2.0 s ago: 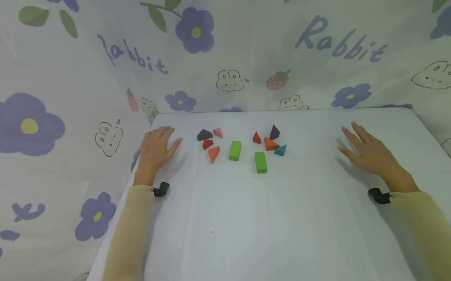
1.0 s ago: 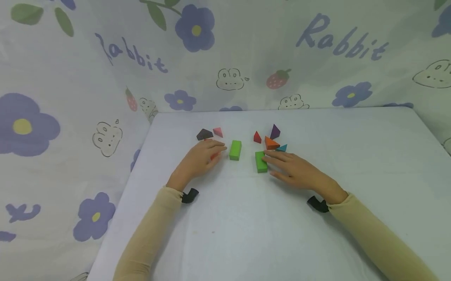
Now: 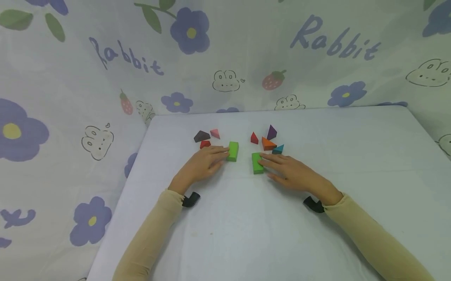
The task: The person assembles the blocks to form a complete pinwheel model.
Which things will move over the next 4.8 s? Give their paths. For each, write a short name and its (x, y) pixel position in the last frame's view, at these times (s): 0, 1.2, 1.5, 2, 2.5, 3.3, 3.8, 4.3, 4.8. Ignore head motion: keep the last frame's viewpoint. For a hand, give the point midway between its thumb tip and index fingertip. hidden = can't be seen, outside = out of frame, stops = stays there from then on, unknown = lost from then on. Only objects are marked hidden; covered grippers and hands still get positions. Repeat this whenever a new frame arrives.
green rectangular block: (257, 163) (240, 172) (236, 173) stops
blue triangular block: (279, 150) (279, 150) (279, 150) (279, 150) (279, 150) (279, 150) (279, 150) (276, 150) (262, 154)
left hand: (222, 159) (221, 158) (222, 158) (224, 159) (225, 160) (232, 172) stops
right hand: (260, 171) (247, 181) (243, 182) (273, 151) (277, 152) (277, 155) (279, 155) (280, 155) (265, 161)

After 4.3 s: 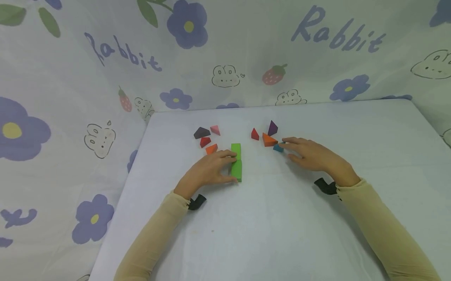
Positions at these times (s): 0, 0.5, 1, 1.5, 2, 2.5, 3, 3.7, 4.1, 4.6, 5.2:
blue triangular block: (278, 148) (263, 151) (255, 150) (247, 144) (241, 141) (236, 140) stops
right hand: (281, 152) (266, 158) (262, 157) (250, 150) (243, 145) (239, 145) (237, 146) (237, 147) (255, 136) (255, 136) (250, 133)

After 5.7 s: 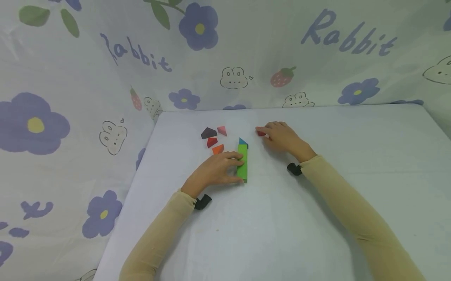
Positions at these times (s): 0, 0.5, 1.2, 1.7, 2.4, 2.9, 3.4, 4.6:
orange wedge block: (272, 136) (272, 136) (272, 136) (273, 139) (264, 137) (253, 137) (245, 137) (248, 137)
right hand: (257, 133) (264, 129) (262, 133) (267, 131) (265, 145) (256, 144) (248, 145) (249, 143)

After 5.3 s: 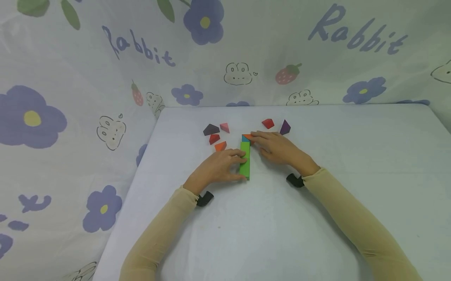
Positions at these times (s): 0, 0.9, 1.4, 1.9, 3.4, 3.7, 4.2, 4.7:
small red wedge block: (268, 123) (268, 123) (268, 123) (267, 123) (271, 127) (270, 128) (267, 130) (260, 130)
right hand: (251, 144) (245, 143) (247, 143) (267, 128) (270, 129) (270, 129) (268, 133) (263, 132)

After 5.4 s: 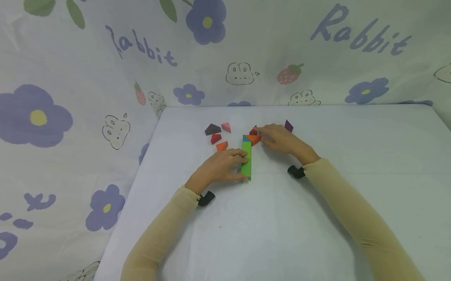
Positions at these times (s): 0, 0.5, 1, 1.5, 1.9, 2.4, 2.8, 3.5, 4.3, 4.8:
purple triangular block: (289, 126) (289, 126) (289, 126) (289, 126) (289, 126) (289, 126) (289, 126) (289, 126) (286, 129) (273, 127)
right hand: (255, 135) (250, 136) (248, 138) (249, 138) (257, 142) (256, 144) (249, 143) (245, 142) (289, 133) (277, 132)

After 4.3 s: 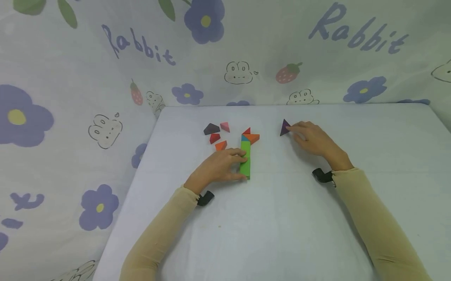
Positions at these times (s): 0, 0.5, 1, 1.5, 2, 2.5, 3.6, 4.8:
purple triangular block: (285, 127) (272, 126) (268, 124) (256, 122) (247, 124) (245, 125) stops
right hand: (288, 132) (276, 131) (270, 127) (259, 124) (249, 126) (246, 129) (246, 131) (249, 132)

